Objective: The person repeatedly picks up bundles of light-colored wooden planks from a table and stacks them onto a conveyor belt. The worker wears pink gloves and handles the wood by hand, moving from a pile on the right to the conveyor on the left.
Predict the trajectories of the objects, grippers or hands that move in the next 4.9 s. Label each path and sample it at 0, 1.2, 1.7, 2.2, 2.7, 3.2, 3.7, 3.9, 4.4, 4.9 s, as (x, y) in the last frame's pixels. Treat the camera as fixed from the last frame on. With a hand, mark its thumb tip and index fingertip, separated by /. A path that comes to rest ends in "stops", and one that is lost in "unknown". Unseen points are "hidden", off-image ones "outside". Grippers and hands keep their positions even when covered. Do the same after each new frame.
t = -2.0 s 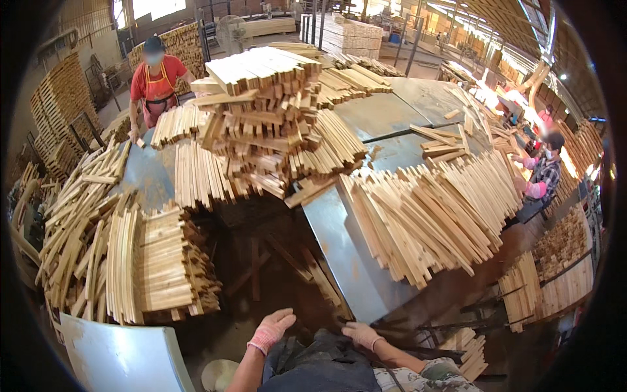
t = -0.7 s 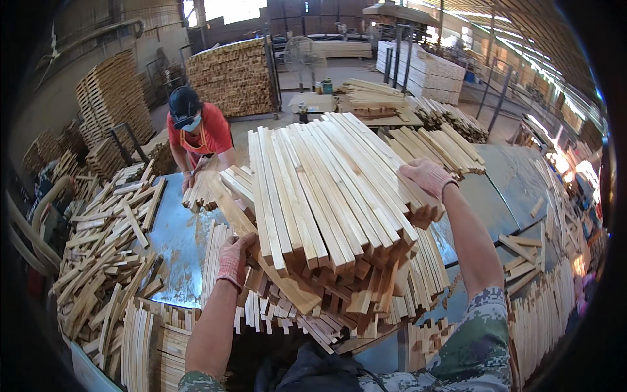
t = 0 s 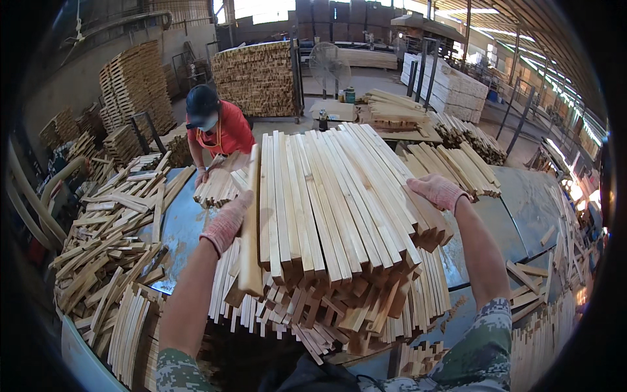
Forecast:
wide bundle of wooden planks: (333, 201) (335, 203) (294, 217) (146, 302) (170, 350) stops
narrow bundle of wooden planks: hidden hidden hidden hidden (142, 387) (128, 390) hidden hidden hidden hidden
left hand: (247, 190)/(256, 204) (272, 214)/(266, 193) (227, 263)/(219, 225) (145, 372)/(119, 341) (158, 391)/(158, 383) outside unknown
right hand: (410, 182)/(421, 199) (401, 190)/(423, 198) (391, 204)/(402, 211) (152, 327)/(168, 326) outside/(156, 375) outside/(143, 388) unknown

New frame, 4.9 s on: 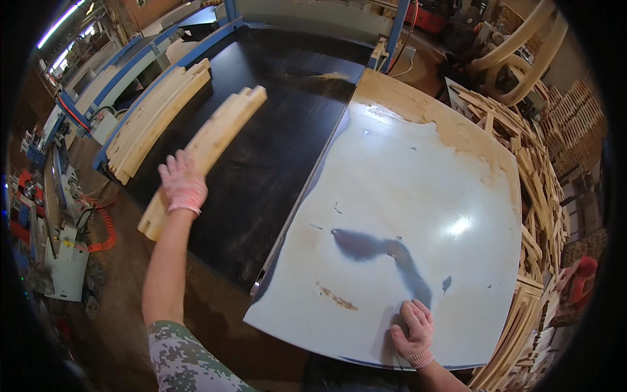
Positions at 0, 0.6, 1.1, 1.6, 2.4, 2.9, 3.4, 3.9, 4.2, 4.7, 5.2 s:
wide bundle of wooden planks: (509, 338) (509, 338) (509, 338) (509, 338) (499, 347) (502, 347) (503, 350) (503, 350) (503, 350) (515, 346) (479, 321)
narrow bundle of wooden planks: (201, 152) hidden hidden hidden (177, 134) stops
right hand: (395, 328)/(404, 308) (389, 328)/(400, 305) (389, 309)/(397, 286) (501, 359)/(516, 347) (504, 369)/(511, 360) (507, 366)/(509, 357) (508, 363)/(503, 361) (509, 366)/(504, 363) (505, 367)/(501, 362) (516, 368)/(512, 357) (505, 340)/(497, 330)

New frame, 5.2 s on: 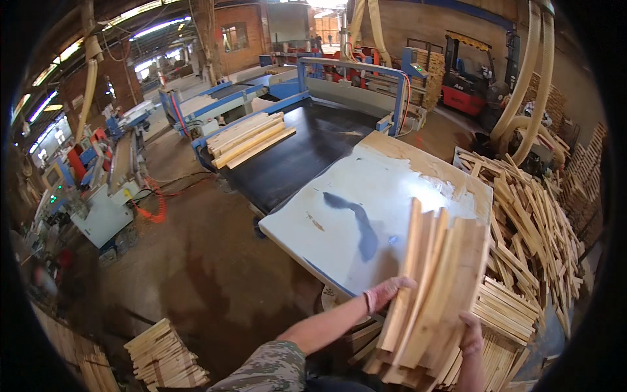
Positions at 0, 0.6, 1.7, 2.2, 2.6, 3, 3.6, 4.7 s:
wide bundle of wooden planks: (431, 289) (357, 229) (358, 205) (353, 205) (354, 202) (357, 214) (349, 206) (324, 195)
left hand: (416, 285)/(418, 288) (358, 219)/(353, 227) (350, 221)/(344, 196) (335, 217)/(331, 205) (350, 230)/(344, 197) (346, 228)/(341, 198) (330, 214)/(327, 188) (328, 214)/(329, 197)
right hand: (466, 316)/(457, 309) (373, 229)/(374, 240) (361, 219)/(392, 215) (360, 220)/(381, 209) (376, 218)/(399, 202) (396, 248)/(419, 234) (370, 242)/(390, 231) (335, 222)/(355, 215)

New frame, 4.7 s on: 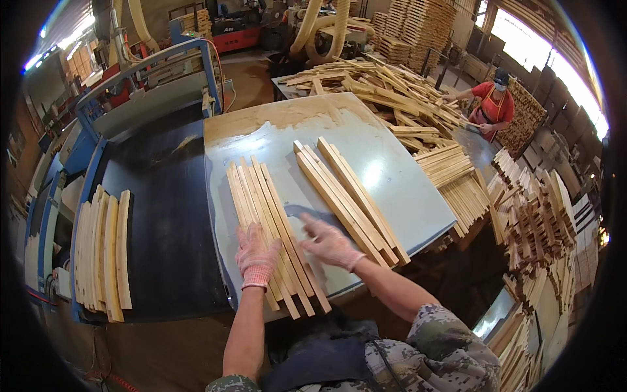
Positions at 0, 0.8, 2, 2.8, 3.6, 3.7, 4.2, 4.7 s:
wide bundle of wooden planks: (274, 235) (224, 232) (178, 240) (120, 239) (166, 227) stops
left hand: (277, 243)/(255, 226) (211, 250)/(194, 234) (145, 255)/(132, 240) (98, 255)/(95, 247) (324, 321)/(338, 310) (369, 322)/(379, 315) (448, 307)/(445, 309) (461, 265)/(449, 270)
right hand: (302, 244)/(303, 217) (246, 228)/(263, 207) (191, 233)/(205, 223) (143, 240)/(161, 226) (339, 345)/(338, 331) (366, 345)/(365, 332) (439, 329)/(433, 323) (485, 285)/(480, 286)

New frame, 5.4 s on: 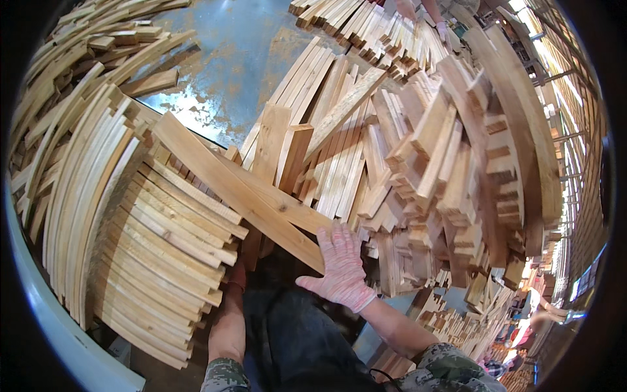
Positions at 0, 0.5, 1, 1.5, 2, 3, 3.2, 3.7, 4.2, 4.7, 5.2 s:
pair of flat wooden planks: (245, 194) (231, 183) (315, 168) (336, 213) (147, 215) (84, 355) (85, 361) (84, 367) hidden hidden hidden
small bunch of wooden planks: (269, 171) (275, 176) (275, 209) (287, 217) (126, 229) (85, 364) (86, 373) hidden hidden hidden hidden
left hand: (239, 246)/(238, 244) (259, 253)/(264, 253) (253, 266)/(308, 259) (335, 303)/(332, 287) (248, 347)/(238, 327) outside/(115, 385) outside/(110, 386) unknown
right hand: (301, 280)/(322, 228) (308, 256)/(319, 212) (319, 263)/(326, 229) (343, 303)/(341, 280) (244, 368)/(229, 320) (113, 388)/(104, 370) outside/(107, 375) outside/(109, 377) (121, 386)/(106, 369) (120, 380)/(111, 365) outside

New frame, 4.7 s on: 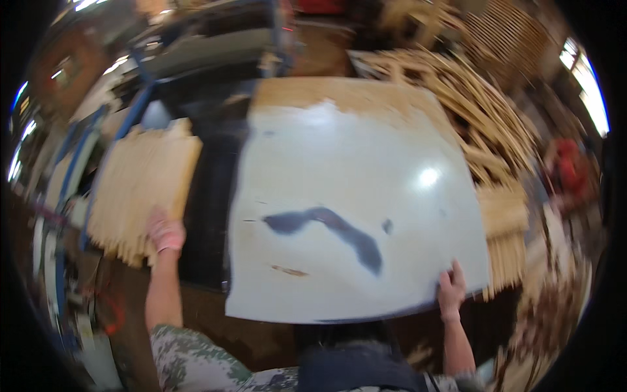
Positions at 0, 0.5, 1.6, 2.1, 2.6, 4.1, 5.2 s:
pair of flat wooden planks: (178, 196) (163, 182) hidden hidden hidden hidden outside
small bunch of wooden planks: (170, 194) (155, 177) hidden hidden hidden hidden outside
bundle of pale wooden planks: (581, 299) (581, 299) (581, 299) (581, 299) (577, 304) (580, 298) (500, 299)
left hand: (175, 220)/(160, 209) (222, 193)/(207, 173) (541, 277)/(541, 271) (569, 290)/(569, 285) (581, 279)/(578, 274) unknown
right hand: (444, 273)/(452, 261) (386, 349)/(388, 332) (523, 356)/(525, 352) unknown

